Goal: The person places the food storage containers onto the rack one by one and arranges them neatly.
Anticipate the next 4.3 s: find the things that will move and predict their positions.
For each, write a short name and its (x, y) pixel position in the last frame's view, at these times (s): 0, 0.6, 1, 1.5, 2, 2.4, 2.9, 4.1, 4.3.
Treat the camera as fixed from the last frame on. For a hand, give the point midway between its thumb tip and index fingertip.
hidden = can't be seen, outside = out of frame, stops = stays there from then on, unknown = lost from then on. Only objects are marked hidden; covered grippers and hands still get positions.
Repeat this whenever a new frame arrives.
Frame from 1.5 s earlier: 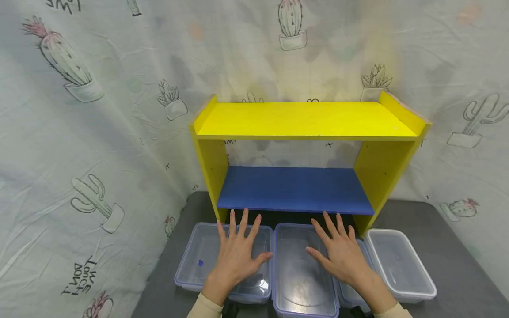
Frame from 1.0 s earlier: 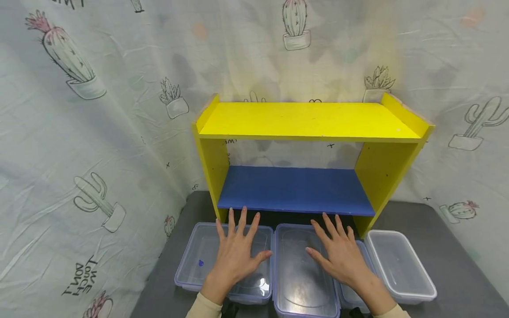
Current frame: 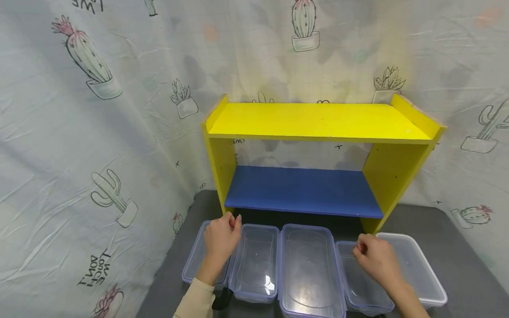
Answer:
left hand: (232, 225) (216, 198) (220, 198) (223, 200) stops
right hand: (361, 254) (376, 255) (384, 257) (388, 253) (394, 253) (413, 254) (431, 267) (441, 284) (441, 283)

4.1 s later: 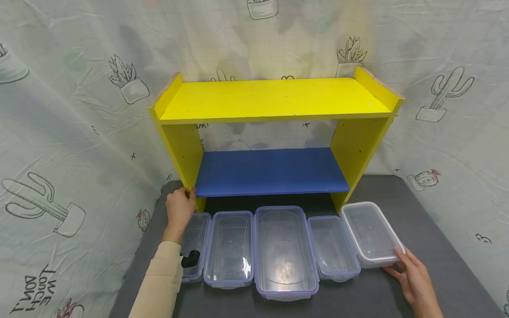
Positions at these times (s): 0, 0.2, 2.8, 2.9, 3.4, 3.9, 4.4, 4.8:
clear container with white-rimmed lid: (371, 233) (371, 233) (370, 227) (368, 227) (364, 222) (356, 215) (350, 208) (349, 204)
right hand: (397, 249) (397, 249) (402, 243) (400, 243) (397, 239) (388, 231) (382, 224) (382, 219)

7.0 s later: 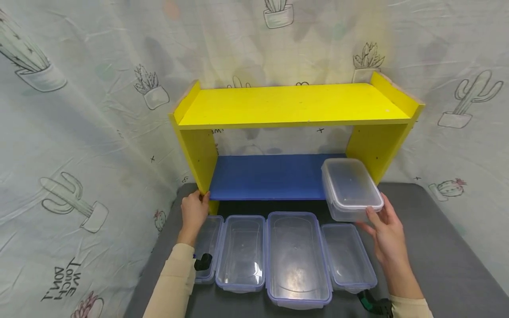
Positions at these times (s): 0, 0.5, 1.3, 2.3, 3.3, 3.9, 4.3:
clear container with white-rimmed lid: (351, 188) (348, 182) (343, 174) (341, 167) stops
right hand: (371, 200) (368, 191) (360, 182) (356, 178) (356, 174) (363, 187) (363, 204)

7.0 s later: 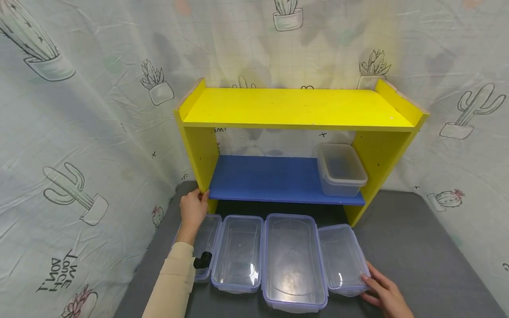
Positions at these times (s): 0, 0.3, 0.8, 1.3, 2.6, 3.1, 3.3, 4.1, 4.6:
small clear container with blue-rimmed lid: (344, 260) (344, 258) (348, 259) (348, 260) hidden (352, 248) (351, 246) (334, 236) (324, 224)
right hand: (361, 268) (364, 274) (371, 275) (371, 276) unknown

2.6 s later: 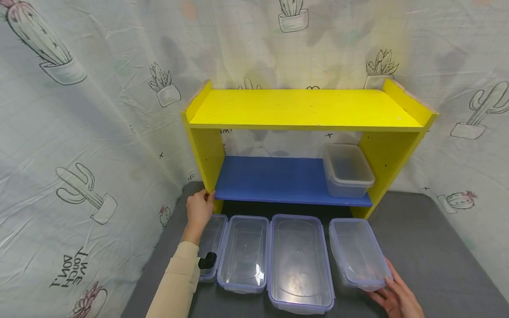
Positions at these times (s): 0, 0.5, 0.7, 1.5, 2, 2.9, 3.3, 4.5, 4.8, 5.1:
small clear container with blue-rimmed lid: hidden (358, 250) (357, 248) (339, 237) (330, 226) (318, 214) (315, 209) (311, 190) stops

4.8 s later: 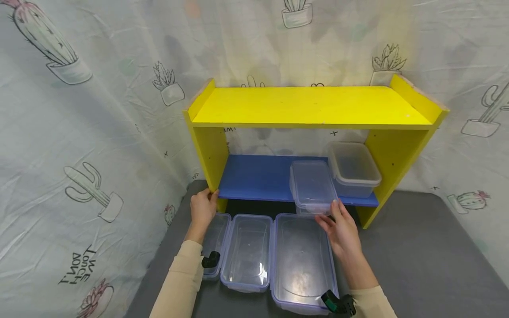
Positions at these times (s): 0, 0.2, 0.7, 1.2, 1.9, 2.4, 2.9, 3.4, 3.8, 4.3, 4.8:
small clear container with blue-rimmed lid: (313, 186) (314, 186) (313, 186) (313, 184) (312, 176) (311, 172) stops
right hand: (334, 200) (329, 200) (324, 210) (308, 212) (307, 202) (307, 198) (307, 196) (317, 205) (327, 214) (327, 230) (323, 243)

